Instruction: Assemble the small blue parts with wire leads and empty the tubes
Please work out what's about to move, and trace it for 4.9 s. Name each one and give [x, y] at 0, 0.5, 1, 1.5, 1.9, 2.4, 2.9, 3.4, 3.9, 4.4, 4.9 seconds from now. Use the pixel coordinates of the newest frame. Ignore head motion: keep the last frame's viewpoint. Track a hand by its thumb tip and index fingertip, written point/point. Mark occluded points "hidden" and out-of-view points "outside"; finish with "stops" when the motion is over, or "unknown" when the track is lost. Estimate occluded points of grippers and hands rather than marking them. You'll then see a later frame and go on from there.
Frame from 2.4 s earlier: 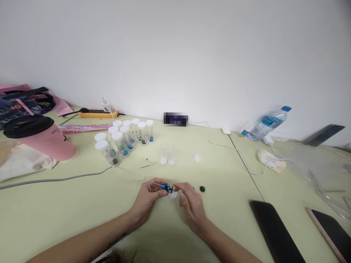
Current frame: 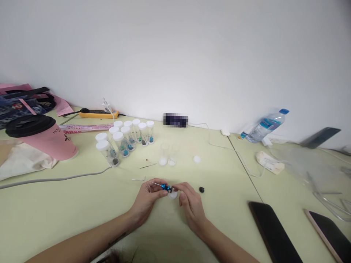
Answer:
small blue and black assembly with wire lead: [167, 188] [166, 188] [166, 188] [166, 188] [167, 188] [167, 188] [166, 187] [166, 188] [169, 197] [165, 196] [161, 194]
left hand: [169, 192]/[167, 184] [169, 193]/[167, 185] [168, 193]/[168, 185] [168, 193]/[168, 185] [169, 192]/[168, 185] [169, 192]/[167, 184] [169, 193]/[167, 184] [169, 193]/[167, 185] [169, 202]/[172, 196] [166, 191]/[176, 190] [162, 184]/[169, 195]
right hand: [182, 193]/[172, 187] [181, 193]/[172, 187] [180, 193]/[171, 187] [180, 193]/[171, 186] [181, 193]/[171, 186] [182, 193]/[172, 188] [181, 195]/[170, 195] [177, 196]/[173, 189] [175, 199]/[172, 200] [190, 180]/[187, 165] [171, 178]/[162, 182]

